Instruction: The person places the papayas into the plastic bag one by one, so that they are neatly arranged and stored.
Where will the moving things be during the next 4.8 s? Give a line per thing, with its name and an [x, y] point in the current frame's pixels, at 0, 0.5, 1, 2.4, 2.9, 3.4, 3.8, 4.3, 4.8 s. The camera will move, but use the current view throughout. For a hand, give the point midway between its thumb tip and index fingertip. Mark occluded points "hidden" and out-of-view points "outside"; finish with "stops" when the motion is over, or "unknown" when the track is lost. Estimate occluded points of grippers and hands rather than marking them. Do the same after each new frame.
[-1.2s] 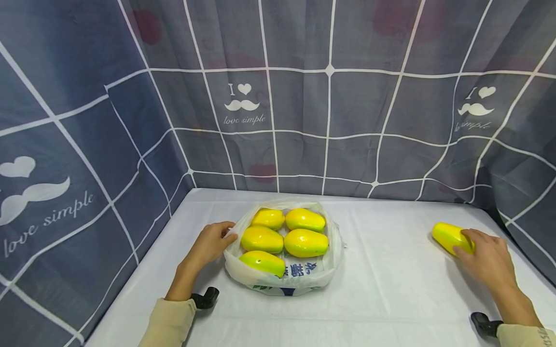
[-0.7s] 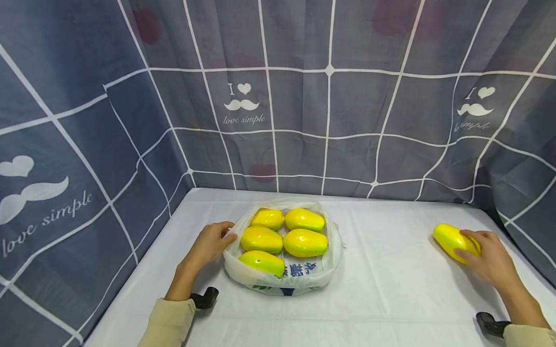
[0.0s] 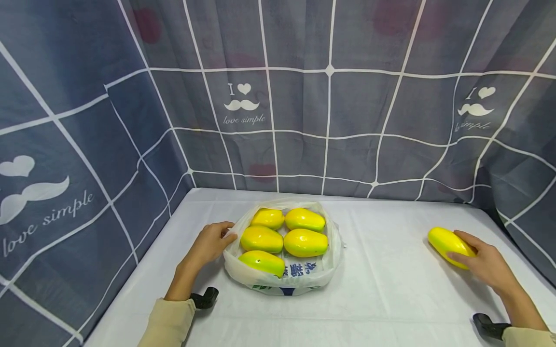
yellow-green papaya: [452, 248] [449, 250] [449, 251] [391, 252] [355, 250] [323, 250] [312, 257] [309, 267] [310, 268]
right hand: [456, 241] [454, 245] [454, 245] [393, 249] [356, 254] [324, 256] [310, 264] [308, 272] [311, 271]

